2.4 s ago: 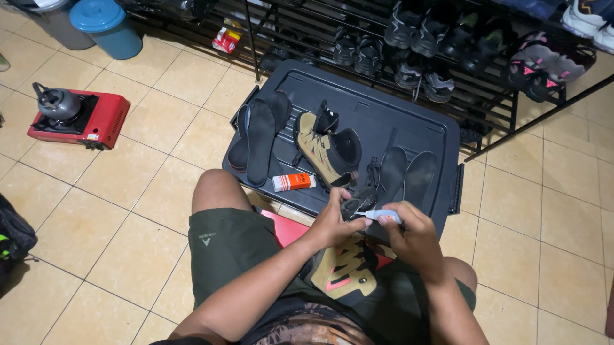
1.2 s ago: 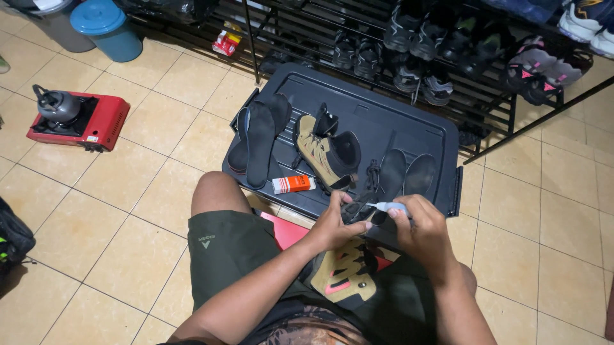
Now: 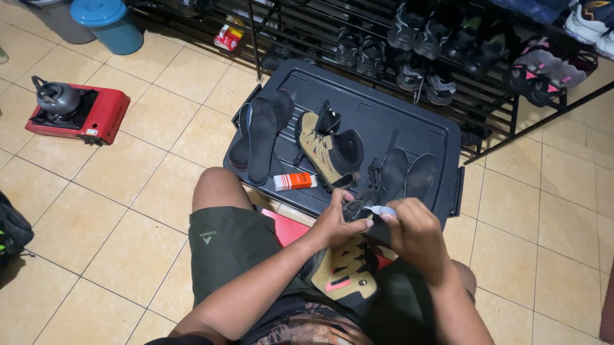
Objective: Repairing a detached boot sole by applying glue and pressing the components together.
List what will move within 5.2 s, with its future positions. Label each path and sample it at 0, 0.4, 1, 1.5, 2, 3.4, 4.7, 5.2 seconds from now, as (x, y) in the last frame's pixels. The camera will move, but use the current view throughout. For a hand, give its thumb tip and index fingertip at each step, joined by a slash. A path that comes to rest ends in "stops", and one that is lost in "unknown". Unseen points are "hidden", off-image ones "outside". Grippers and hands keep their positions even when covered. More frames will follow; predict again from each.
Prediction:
tan and black hiking boot: (347, 261) (347, 261) (347, 262) (347, 260) (348, 259) (345, 240) (347, 240) (351, 243)
small white glue bottle: (382, 211) (376, 217) (373, 220) (413, 207) (421, 210) (451, 206) (435, 208) (445, 205)
left hand: (371, 224)/(351, 201) (371, 224)/(351, 201) (369, 228)/(350, 201) (373, 222)/(356, 198) (365, 217)/(352, 197) (350, 206)/(345, 187) (354, 214)/(351, 193) (356, 216)/(356, 194)
right hand: (380, 214)/(385, 212) (374, 219)/(378, 216) (371, 224)/(374, 221) (416, 207)/(419, 201) (427, 215)/(424, 210) (434, 209)/(447, 209) (421, 211)/(441, 202) (477, 220)/(514, 218)

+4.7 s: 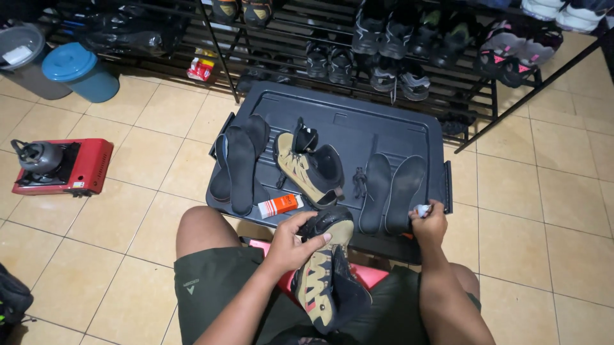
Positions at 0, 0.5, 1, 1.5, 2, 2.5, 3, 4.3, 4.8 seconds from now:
tan and black hiking boot: (326, 268) (331, 270) (330, 280) (328, 283) (327, 282) (330, 280) (331, 281) (326, 278) (327, 276)
left hand: (330, 239)/(324, 217) (333, 241)/(330, 217) (333, 254)/(335, 218) (341, 247)/(337, 223) (340, 246)/(337, 223) (339, 245)/(335, 214) (342, 246)/(337, 214) (328, 229)/(326, 212) (333, 230)/(325, 211)
right hand: (411, 213)/(429, 202) (461, 222)/(496, 215) (340, 240)/(341, 221) (342, 241)/(341, 224) (339, 240)/(338, 224) (362, 218)/(349, 212) (344, 223)/(345, 219) (329, 229)/(331, 211) (338, 226)/(337, 206)

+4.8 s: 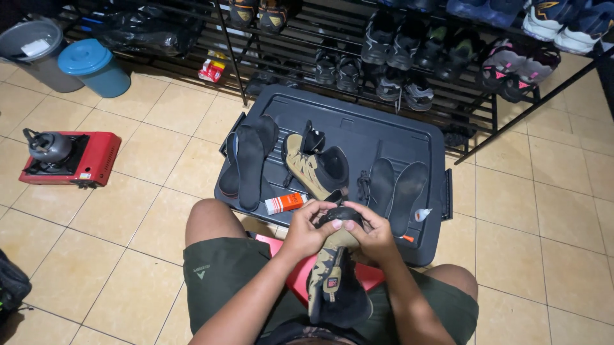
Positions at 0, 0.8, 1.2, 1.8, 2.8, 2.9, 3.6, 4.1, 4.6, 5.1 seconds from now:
tan and black hiking boot: (335, 268) (332, 271) (333, 270) (333, 273) (335, 279) (335, 279) (333, 266) (336, 255) (332, 255) (331, 255)
small white glue bottle: (422, 215) (422, 215) (422, 215) (422, 215) (422, 215) (422, 215) (423, 216) (423, 216) (408, 197) (368, 215)
left hand: (342, 224)/(335, 206) (332, 215)/(334, 208) (331, 211)/(336, 210) (351, 244)/(341, 207) (355, 245)/(350, 220) (355, 244)/(350, 219) (335, 212)/(347, 207) (338, 210)/(332, 201) (338, 204)/(328, 201) (337, 199)/(326, 203)
right hand: (346, 221)/(346, 202) (329, 232)/(346, 212) (342, 229)/(350, 214) (348, 226)/(354, 206) (351, 233)/(354, 214) (350, 233)/(353, 214) (420, 209)/(434, 199) (415, 217)/(428, 215) (400, 202)/(405, 198) (367, 219)/(369, 207)

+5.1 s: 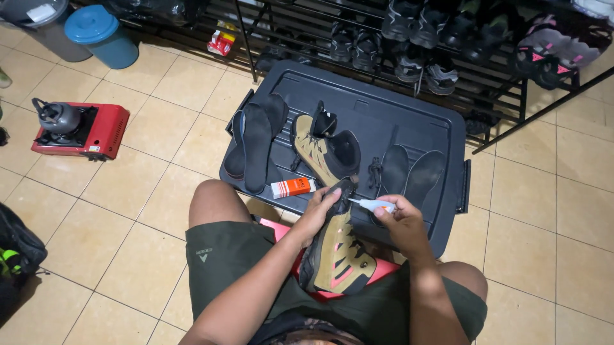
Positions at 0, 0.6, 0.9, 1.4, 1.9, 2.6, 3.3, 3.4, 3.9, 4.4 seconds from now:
small white glue bottle: (377, 205) (372, 206) (372, 206) (374, 205) (378, 202) (383, 197) (406, 195) (409, 195) (399, 202) (403, 203)
left hand: (346, 187)/(334, 189) (337, 186)/(328, 190) (337, 186)/(328, 190) (336, 187)/(329, 190) (337, 189)/(330, 191) (341, 191)/(333, 191) (356, 240)/(336, 189) (350, 240)/(337, 190) (351, 248)/(343, 196) (360, 246)/(347, 195)
right hand: (377, 209)/(379, 196) (371, 209)/(373, 201) (370, 207)/(372, 200) (373, 204)/(374, 199) (379, 201)/(379, 196) (383, 196)/(385, 191) (409, 196)/(409, 190) (413, 196)/(412, 190) (400, 204)/(403, 199) (403, 204)/(404, 198)

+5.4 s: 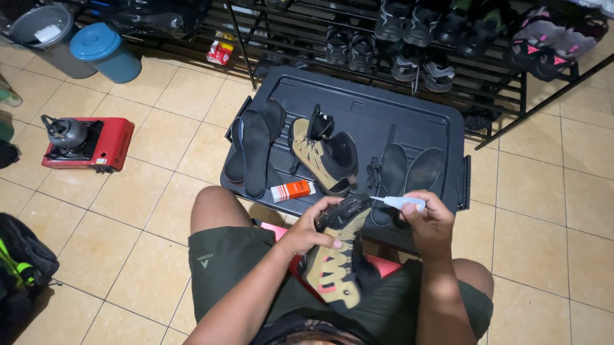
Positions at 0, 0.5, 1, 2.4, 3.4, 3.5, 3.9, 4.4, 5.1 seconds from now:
tan and black hiking boot: (337, 252) (335, 253) (332, 254) (324, 247) (319, 249) (319, 249) (319, 250) (316, 250) (314, 249)
small white glue bottle: (403, 202) (394, 205) (394, 204) (375, 205) (381, 207) (379, 208) (372, 210) (371, 215) (371, 218)
left hand: (342, 250)/(345, 202) (337, 247)/(341, 201) (338, 248)/(340, 206) (328, 227)/(335, 200) (317, 229)/(321, 199) (317, 228)/(322, 199) (318, 228)/(324, 198) (314, 228)/(321, 196) (311, 226)/(317, 196)
right hand: (404, 202)/(405, 198) (397, 207)/(398, 200) (397, 205)/(398, 199) (376, 208)/(379, 200) (383, 210)/(383, 203) (381, 210)/(382, 203) (373, 213)/(373, 206) (373, 218)/(375, 211) (370, 223)/(371, 216)

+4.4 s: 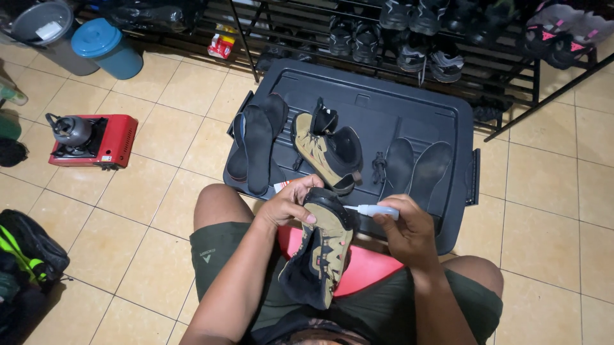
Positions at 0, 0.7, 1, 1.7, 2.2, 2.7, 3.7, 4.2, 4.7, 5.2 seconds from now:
tan and black hiking boot: (319, 247) (316, 245) (316, 245) (321, 244) (332, 244) (340, 245) (393, 99) (387, 106) stops
tan and black hiking boot: (326, 148) (326, 148) (326, 148) (326, 148) (326, 148) (326, 148) (326, 148) (326, 148) (329, 148) (341, 147)
small white glue bottle: (375, 211) (374, 215) (374, 216) (428, 200) (455, 191) (464, 192) (470, 193) (453, 187) (443, 186) (445, 190)
left hand: (317, 224)/(324, 192) (314, 222)/(319, 191) (312, 221)/(318, 190) (321, 215)/(326, 187) (336, 213)/(332, 182) (347, 205)/(347, 182) (352, 91)/(331, 86) (345, 73)/(326, 52) (311, 129)/(306, 141) (325, 135)/(299, 136)
right hand: (377, 214)/(378, 207) (374, 220)/(375, 212) (373, 221)/(373, 213) (438, 201)/(435, 195) (459, 196)/(461, 183) (471, 195)/(474, 186) (470, 197)/(478, 189) (454, 191)/(458, 180) (441, 189)/(449, 179) (444, 195)/(451, 183)

